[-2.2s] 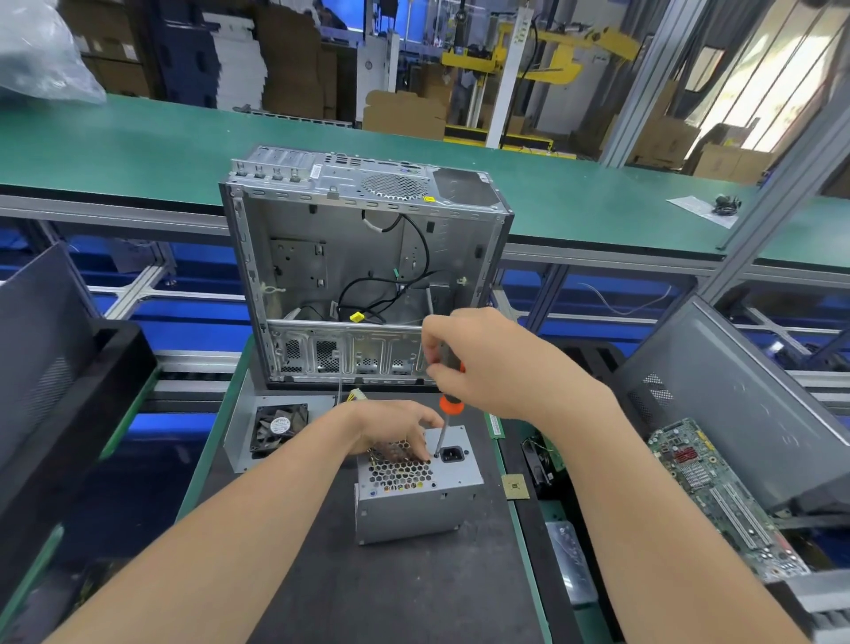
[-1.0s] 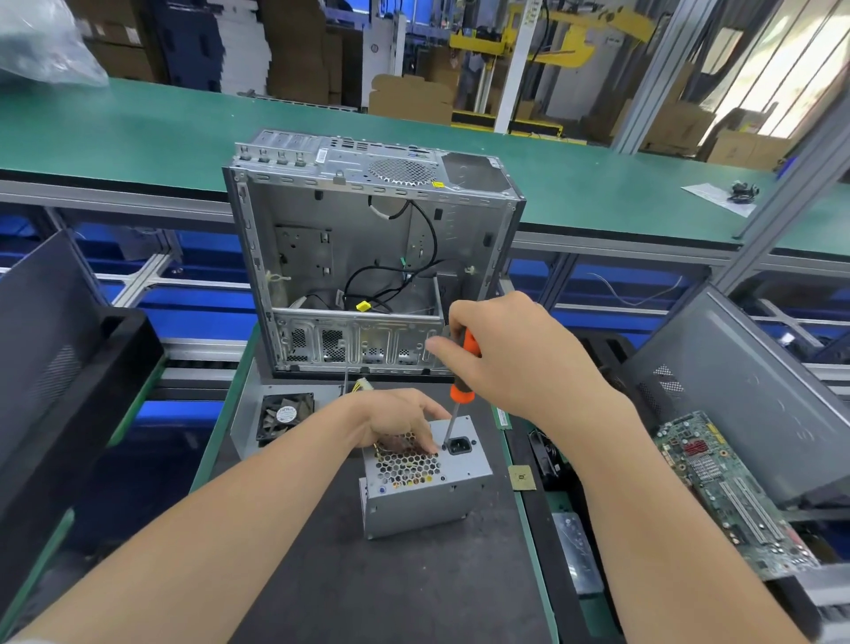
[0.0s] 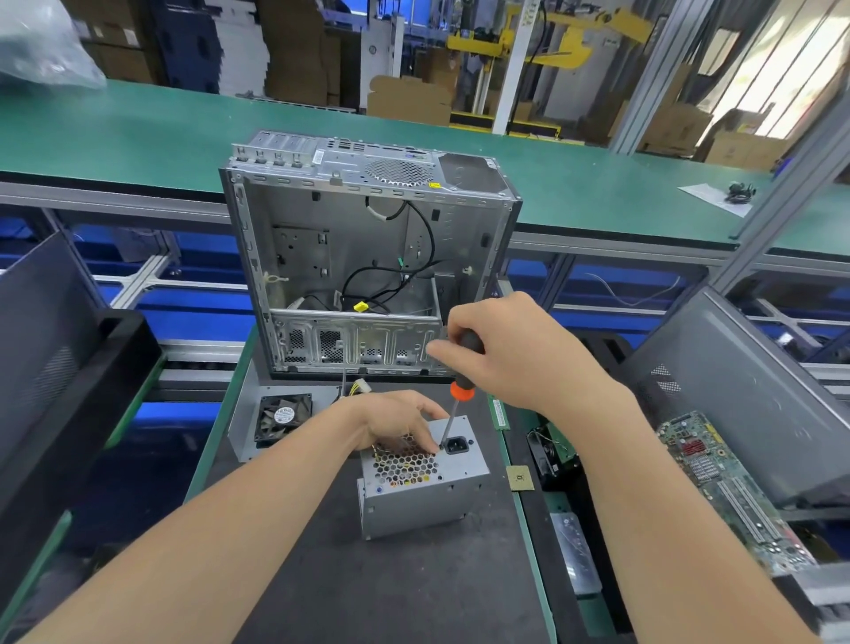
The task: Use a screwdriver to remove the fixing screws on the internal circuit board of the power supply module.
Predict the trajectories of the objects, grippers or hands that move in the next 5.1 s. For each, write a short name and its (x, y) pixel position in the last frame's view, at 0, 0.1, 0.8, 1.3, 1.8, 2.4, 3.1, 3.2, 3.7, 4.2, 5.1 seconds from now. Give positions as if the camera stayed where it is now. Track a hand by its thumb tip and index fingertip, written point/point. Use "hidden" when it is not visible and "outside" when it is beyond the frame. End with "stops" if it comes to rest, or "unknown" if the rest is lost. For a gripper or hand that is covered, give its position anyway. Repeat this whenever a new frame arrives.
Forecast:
orange and black screwdriver: (462, 388) (460, 389) (478, 387) (466, 361) (342, 413) (361, 423) (524, 381) (539, 387) (540, 400) (522, 395) (523, 395)
small screw: (441, 449) (441, 449) (446, 446) (412, 406) (298, 489) (302, 491) hidden hidden hidden hidden hidden
left hand: (436, 448)/(456, 432) (437, 450)/(455, 428) (451, 452)/(445, 444) (409, 405)/(401, 408) (294, 483)/(284, 492) (297, 492)/(295, 490) (475, 402)/(467, 418) (483, 418)/(483, 437) (468, 442)/(486, 439) (465, 440)/(482, 434) (459, 440)/(482, 435)
right hand: (437, 343)/(460, 355) (442, 345)/(453, 357) (477, 347)/(476, 348) (474, 323)/(479, 330) (355, 379)/(357, 386) (368, 393)/(370, 396) (523, 349)/(540, 337) (540, 356)/(556, 343) (540, 366)/(558, 359) (522, 362)/(537, 354) (522, 360)/(538, 352)

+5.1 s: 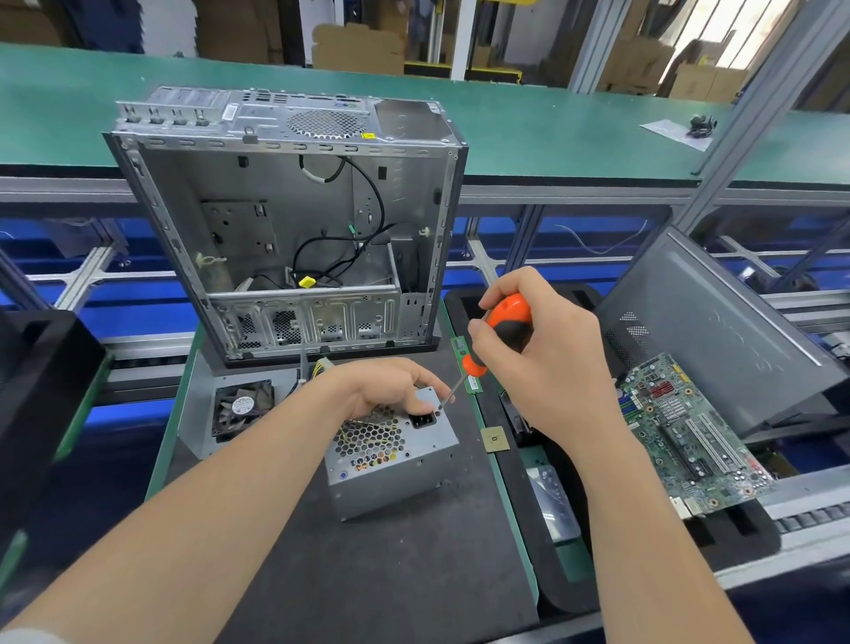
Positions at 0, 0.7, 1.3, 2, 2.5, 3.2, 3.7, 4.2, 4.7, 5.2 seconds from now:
orange and black screwdriver: (478, 360) (472, 364) (456, 349) (456, 351) (460, 351) (460, 351) (459, 352) (454, 355) (450, 355) (460, 353)
right hand: (474, 323)/(490, 313) (465, 316)/(491, 320) (427, 292)/(470, 306) (431, 297)/(469, 314) (425, 291)/(483, 305) (440, 299)/(469, 311) (430, 309)/(471, 317) (455, 334)/(436, 321) (430, 320)/(439, 324) (435, 294)/(470, 319)

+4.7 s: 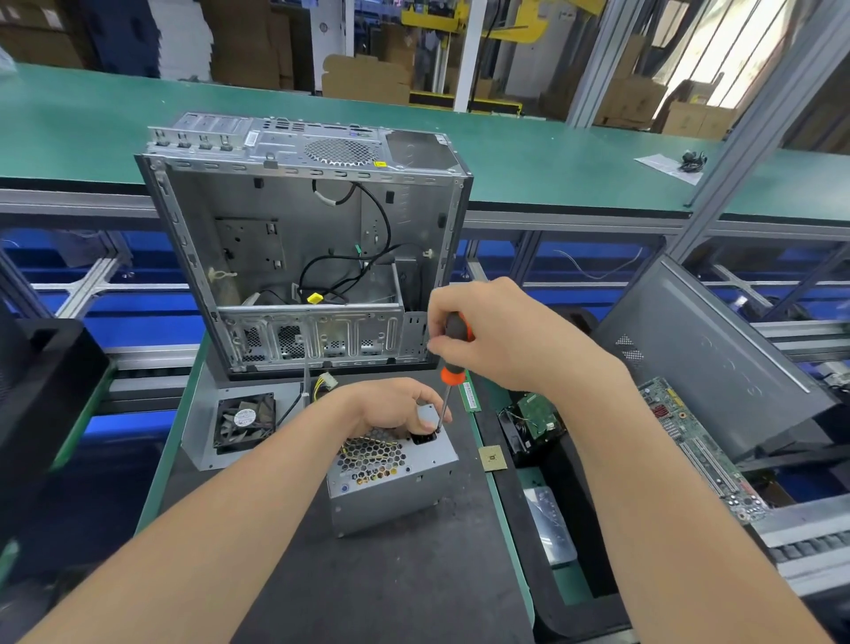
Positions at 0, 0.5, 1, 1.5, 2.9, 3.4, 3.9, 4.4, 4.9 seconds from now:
right hand: (435, 338)/(443, 342) (440, 313)/(472, 338) (452, 355)/(436, 341) (447, 340)/(438, 334) (446, 346)/(424, 350) (445, 322)/(444, 331) (434, 304)/(465, 334) (437, 338)/(446, 346) (448, 355)/(424, 331)

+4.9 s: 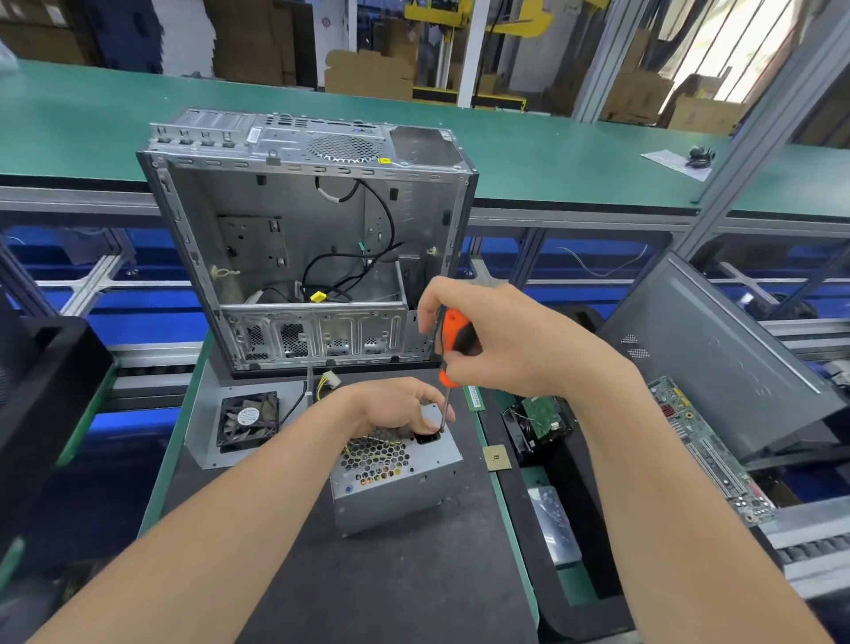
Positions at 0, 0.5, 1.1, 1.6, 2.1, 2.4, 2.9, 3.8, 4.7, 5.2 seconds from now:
orange and black screwdriver: (450, 374) (457, 367) (468, 364) (452, 369) (458, 367) (461, 367) (465, 366) (466, 362) (441, 325) (309, 382)
small screw: (445, 432) (445, 432) (445, 432) (445, 432) (445, 432) (445, 432) (445, 432) (445, 432) (402, 368) (265, 487)
left hand: (435, 427)/(448, 422) (433, 426)/(446, 423) (432, 426)/(446, 424) (435, 427)/(447, 422) (423, 435)/(447, 423) (418, 436)/(447, 427) (420, 434)/(451, 425) (433, 431)/(452, 421) (416, 378)/(405, 384) (270, 483)/(253, 484)
right hand: (453, 355)/(429, 331) (438, 317)/(438, 326) (461, 305)/(462, 317) (426, 310)/(432, 323) (457, 335)/(443, 327) (459, 333)/(446, 325) (465, 331)/(452, 322) (468, 324)/(457, 313) (456, 295)/(460, 291) (324, 382)/(347, 371)

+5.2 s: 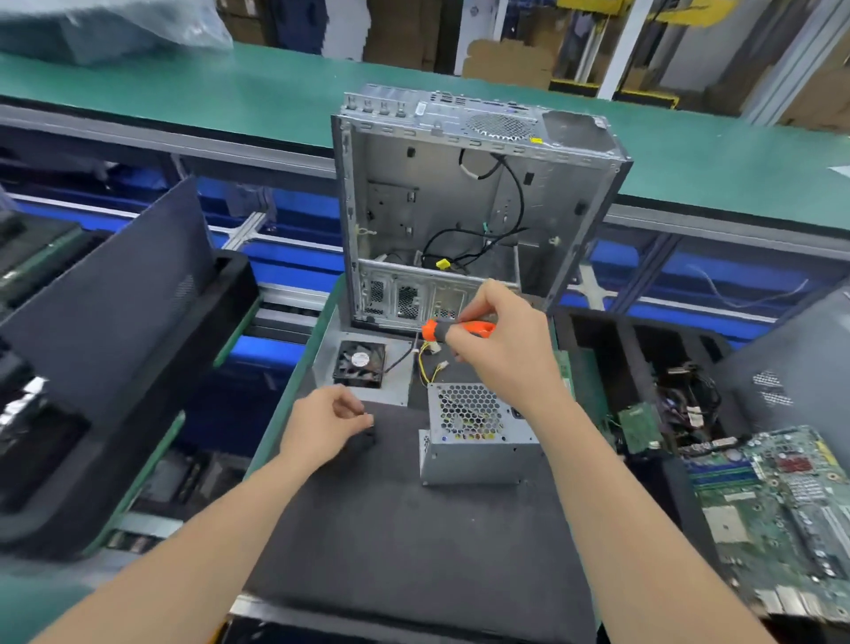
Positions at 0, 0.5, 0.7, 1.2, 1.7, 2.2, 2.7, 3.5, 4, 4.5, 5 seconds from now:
orange and black screwdriver: (437, 331) (455, 334) (480, 335) (538, 362) (551, 413) (530, 478) (585, 470) (579, 451) (574, 407) (549, 389) (539, 410)
power supply module with yellow wires: (475, 434) (475, 434) (475, 434) (482, 439) (494, 472) (483, 507) (498, 499) (493, 486) (512, 477) (511, 470) (527, 483)
left hand: (373, 419)/(360, 416) (371, 431)/(358, 425) (383, 394)/(382, 401) (454, 400)/(452, 404) (460, 469)/(457, 471) (445, 539)/(441, 544) (518, 578)/(504, 577) (468, 376)/(476, 391) (447, 408)/(449, 425) (433, 419)/(413, 403) (442, 499)/(447, 496)
right hand: (451, 332)/(470, 329) (477, 356)/(465, 320) (500, 355)/(489, 324) (541, 385)/(533, 365) (556, 448)/(545, 411) (543, 517)/(532, 471) (582, 507)/(595, 493) (577, 487)/(588, 473) (574, 442)/(585, 425) (548, 407)/(555, 396) (539, 402)/(562, 397)

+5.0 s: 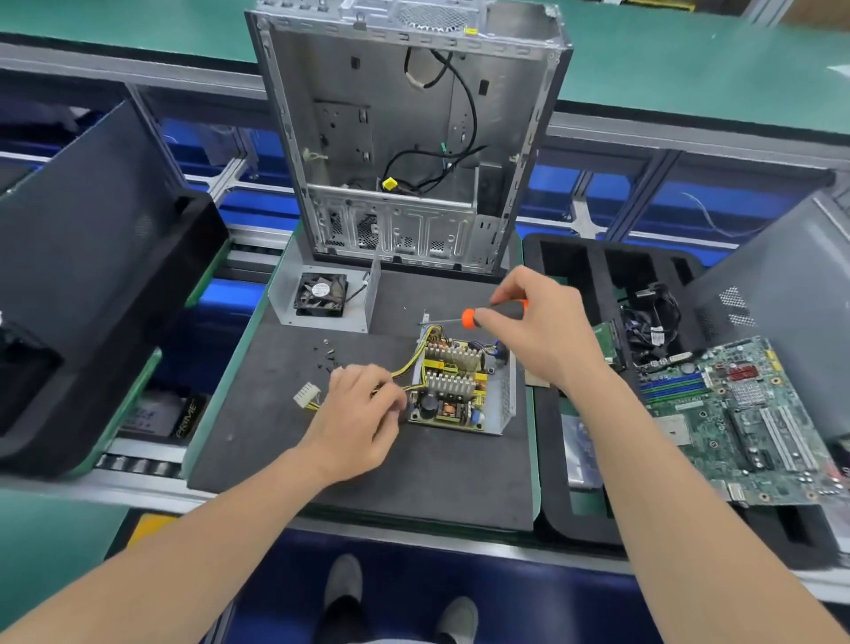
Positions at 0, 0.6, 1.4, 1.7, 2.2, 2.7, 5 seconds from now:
orange and black screwdriver: (473, 317) (455, 369) (427, 386) (427, 386) (426, 386) (416, 387) hidden
power supply module with yellow wires: (460, 385) (456, 394) (453, 407) (453, 407) (453, 407) (451, 410) (439, 414)
left hand: (389, 408)/(394, 405) (417, 417)/(406, 413) stops
right hand: (472, 310)/(496, 305) (457, 355)/(465, 351) (427, 370)/(426, 365) (429, 369)/(430, 364) (428, 367)/(427, 362) (399, 347)/(415, 346) (395, 362)/(398, 356)

